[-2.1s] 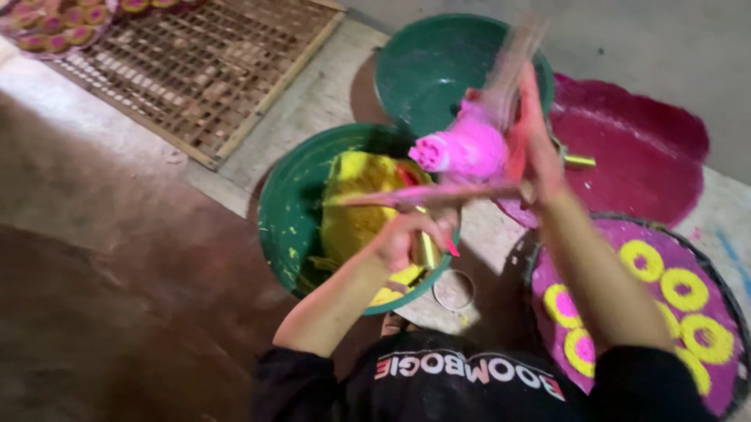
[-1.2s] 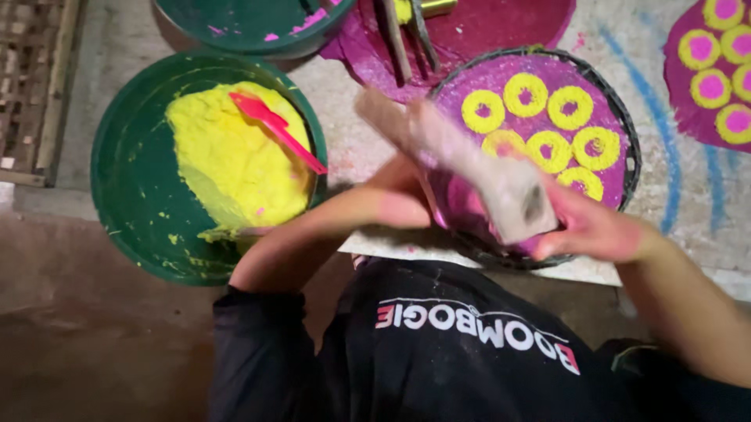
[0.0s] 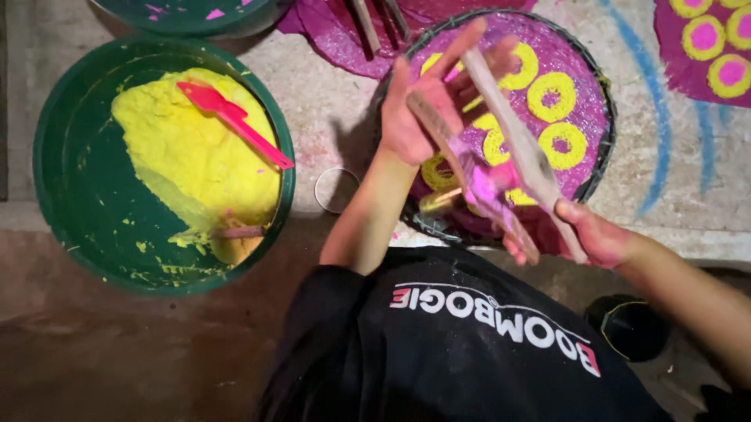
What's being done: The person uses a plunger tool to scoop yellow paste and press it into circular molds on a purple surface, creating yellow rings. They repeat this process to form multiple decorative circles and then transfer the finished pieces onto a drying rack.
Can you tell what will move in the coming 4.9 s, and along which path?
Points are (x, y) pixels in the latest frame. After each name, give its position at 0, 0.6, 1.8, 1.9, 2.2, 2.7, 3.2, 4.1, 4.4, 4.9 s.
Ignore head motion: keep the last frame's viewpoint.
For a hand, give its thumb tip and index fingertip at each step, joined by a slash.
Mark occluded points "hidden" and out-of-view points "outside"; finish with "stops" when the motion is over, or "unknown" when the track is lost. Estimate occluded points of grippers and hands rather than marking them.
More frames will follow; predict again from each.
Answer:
wooden press with pink paste: (499, 176) (482, 146) (542, 134) (533, 144) (528, 125) (494, 151) (490, 154) (555, 165) (560, 139) (545, 120)
round black woven tray: (499, 127) (499, 127) (477, 123) (476, 123) (477, 132) (494, 127) stops
purple liner with ten yellow rings: (499, 123) (499, 123) (477, 119) (475, 117) (476, 128) (497, 123) stops
left hand: (392, 66)/(472, 42) (396, 70)/(410, 67) (397, 198)/(362, 168) (384, 179)/(353, 147) (380, 127)/(355, 101) (376, 89)/(403, 91) (384, 93)/(409, 99) (466, 85)/(484, 96) (469, 45)/(487, 53) (450, 34)/(467, 48)
right hand: (570, 196)/(503, 221) (525, 175)/(515, 204) (561, 213)/(522, 177) (563, 219)/(522, 187) (564, 154)/(525, 167) (546, 157)/(537, 193) (533, 171)/(525, 184) (600, 184)/(587, 213) (612, 149)/(589, 192) (583, 134)/(576, 162)

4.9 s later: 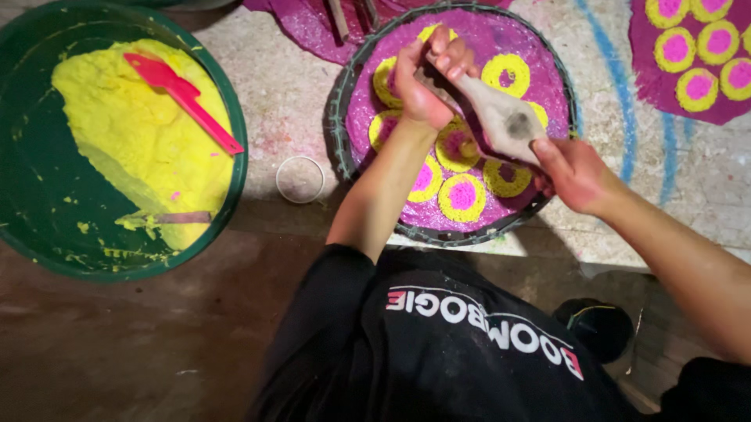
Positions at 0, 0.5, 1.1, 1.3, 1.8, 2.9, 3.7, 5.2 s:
wooden press with pink paste: (502, 127) (551, 143) (541, 138) (558, 127) (550, 112) (479, 73) (530, 83) outside
left hand: (417, 34)/(432, 50) (485, 47)/(500, 56) (484, 36)/(500, 55) (506, 12)/(518, 30) (502, 10)/(511, 29) outside outside/(487, 3) (305, 205)/(307, 182)
right hand: (536, 143)/(530, 170) (602, 164)/(583, 203) (578, 160)/(568, 188) (598, 150)/(573, 188) (588, 134)/(580, 164) (513, 93)/(513, 111) (567, 99)/(562, 120) outside

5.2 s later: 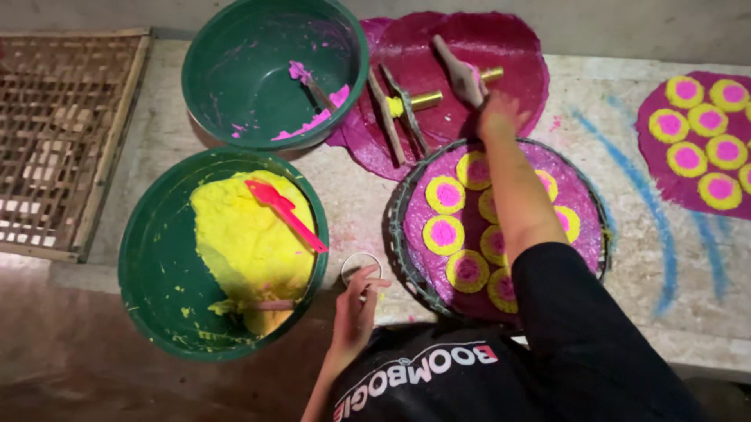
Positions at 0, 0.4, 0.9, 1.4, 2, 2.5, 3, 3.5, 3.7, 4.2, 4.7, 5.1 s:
wooden press with pink paste: (466, 80) (491, 93) stops
wooden press with yellow paste: (400, 107) (400, 107) (400, 107) (400, 107) (400, 107) (400, 107) (400, 107) (400, 107) (400, 107) (405, 116) (490, 128) (523, 216)
round black woven tray: (499, 234) (499, 234) (499, 234) (499, 234) (499, 234) (499, 234) (499, 234) (524, 228) (523, 241) (501, 250) stops
purple liner with ten yellow rings: (502, 229) (502, 229) (537, 246) (535, 239) (606, 230) outside (728, 247) stops
white ring mold: (361, 272) (361, 272) (361, 272) (361, 272) (361, 272) (361, 272) (361, 272) (361, 272) (361, 272) (364, 289) (421, 268) (453, 265)
left hand: (373, 288)/(375, 268) (402, 251)/(398, 230) (433, 237)/(424, 226) (442, 230)/(435, 224) (541, 202)/(550, 189) outside (554, 193)/(561, 174) (443, 263)/(406, 239) (440, 273)/(408, 243) (366, 321)/(368, 300) (409, 297)/(410, 292) (413, 216)/(433, 181)
right hand: (484, 112)/(490, 92) (604, 183)/(613, 168) (613, 242)/(623, 232) (630, 226)/(634, 226) outside outside (748, 304)/(750, 295) (620, 257)/(638, 234) (618, 270)/(642, 249) (389, 176)/(420, 123) (481, 172)/(479, 143) (568, 259)/(535, 274)

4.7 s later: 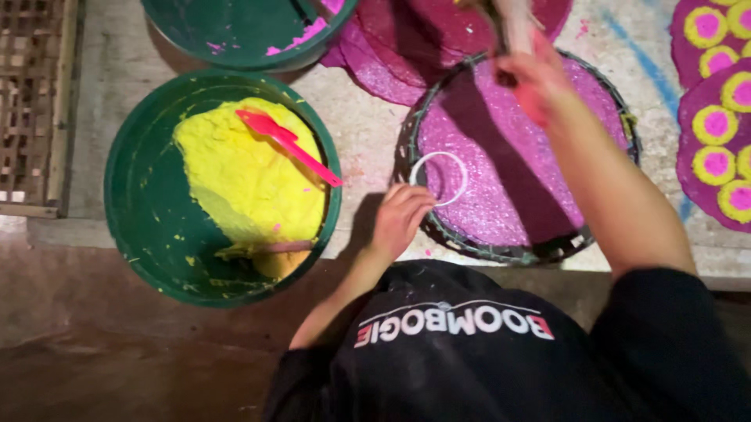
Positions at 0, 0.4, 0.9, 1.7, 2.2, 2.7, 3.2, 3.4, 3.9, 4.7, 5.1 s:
wooden press with yellow paste: (510, 18) (547, 117) (492, 139) (477, 137) (572, 130) (682, 162) (511, 225) (481, 293) (359, 290) (156, 252) (174, 244)
white ring mold: (439, 178) (475, 171) (475, 171) (475, 171) (475, 171) (483, 143) (464, 122) stops
wooden-handled spatula with yellow paste: (268, 249) (268, 249) (268, 249) (268, 249) (268, 249) (268, 249) (268, 249) (268, 249) (268, 249) (273, 242) (271, 231)
left hand: (429, 207)/(430, 202) (434, 113)/(453, 76) (390, 87)/(416, 97) (388, 79)/(406, 95) (461, 115)/(469, 98) (483, 175)/(470, 104) (499, 224)/(534, 193) (469, 292)/(491, 273) (265, 329)/(290, 310) (181, 268)/(115, 275) (203, 259)/(155, 264)
right hand: (506, 64)/(504, 28) (605, 151)/(562, 175) (532, 144)/(545, 184) (505, 148)/(508, 148) (624, 139)/(611, 178) (716, 220)/(636, 219) (581, 270)/(585, 224) (543, 304)/(519, 234) (475, 321)/(459, 285) (300, 244)/(269, 234) (301, 238)/(272, 230)

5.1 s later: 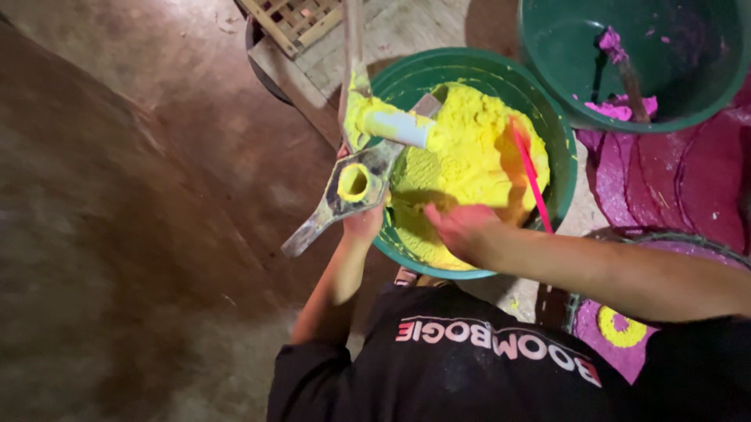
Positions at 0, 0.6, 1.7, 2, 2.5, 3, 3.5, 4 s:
wooden press with yellow paste: (361, 152) (366, 152) (450, 168) (465, 168) (468, 171) (450, 123) (440, 109) (494, 128)
wooden-handled spatula with yellow paste: (417, 206) (467, 129) (498, 196) (482, 188) (481, 190) (490, 152) (487, 171) (498, 214)
left hand: (386, 181)/(361, 155) (390, 179)/(374, 160) (456, 206)/(463, 164) (468, 205)/(470, 144) (473, 197)/(484, 145) (461, 141)/(448, 103) (451, 122)/(439, 75) (478, 188)/(480, 182)
right hand: (452, 232)/(434, 207) (493, 158)/(473, 134) (562, 226)/(544, 201) (517, 209)/(515, 193) (517, 210)/(512, 193) (506, 188)/(500, 153) (499, 188)/(496, 170) (566, 182)/(585, 128)

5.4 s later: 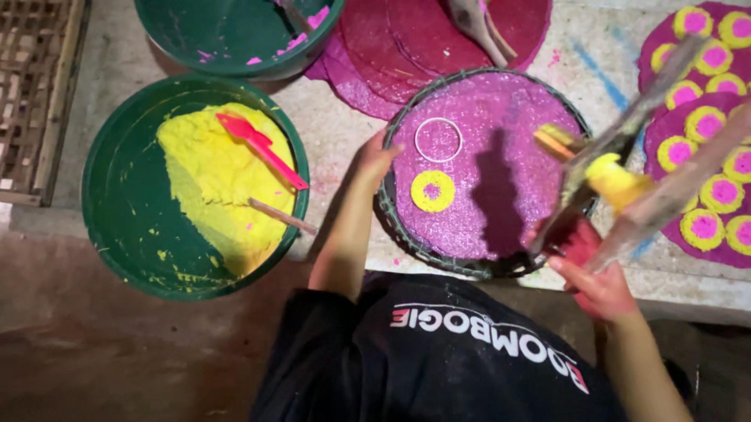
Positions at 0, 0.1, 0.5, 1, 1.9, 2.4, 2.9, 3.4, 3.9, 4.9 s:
wooden press with yellow paste: (610, 178) (634, 181) (616, 176) (576, 179) (475, 173) (483, 174) (459, 178) (600, 179) (630, 216) (590, 200)
round black woven tray: (487, 172) (494, 174) (503, 164) (503, 162) (503, 162) (503, 162) (503, 162) (503, 162) (508, 172) (515, 171)
white ring mold: (438, 140) (438, 140) (448, 183) (459, 189) (447, 197) (447, 197) (449, 196) (452, 195) (460, 145) (454, 176)
left hand: (407, 143)/(402, 120) (404, 164)/(399, 145) (432, 222)/(440, 191) (459, 209)/(456, 168) (387, 107)/(398, 106) (404, 108)/(413, 109) (380, 103)/(394, 109) (449, 223)/(451, 153) (436, 137)/(412, 93) (446, 200)/(448, 195)
right hand: (553, 263)/(555, 216) (560, 264)/(569, 217) (567, 262)/(579, 216) (569, 261)/(559, 217) (522, 188)/(524, 229) (517, 189)/(526, 226) (498, 199)/(498, 234) (665, 227)/(601, 218) (677, 284)/(588, 250) (640, 258)/(570, 224)

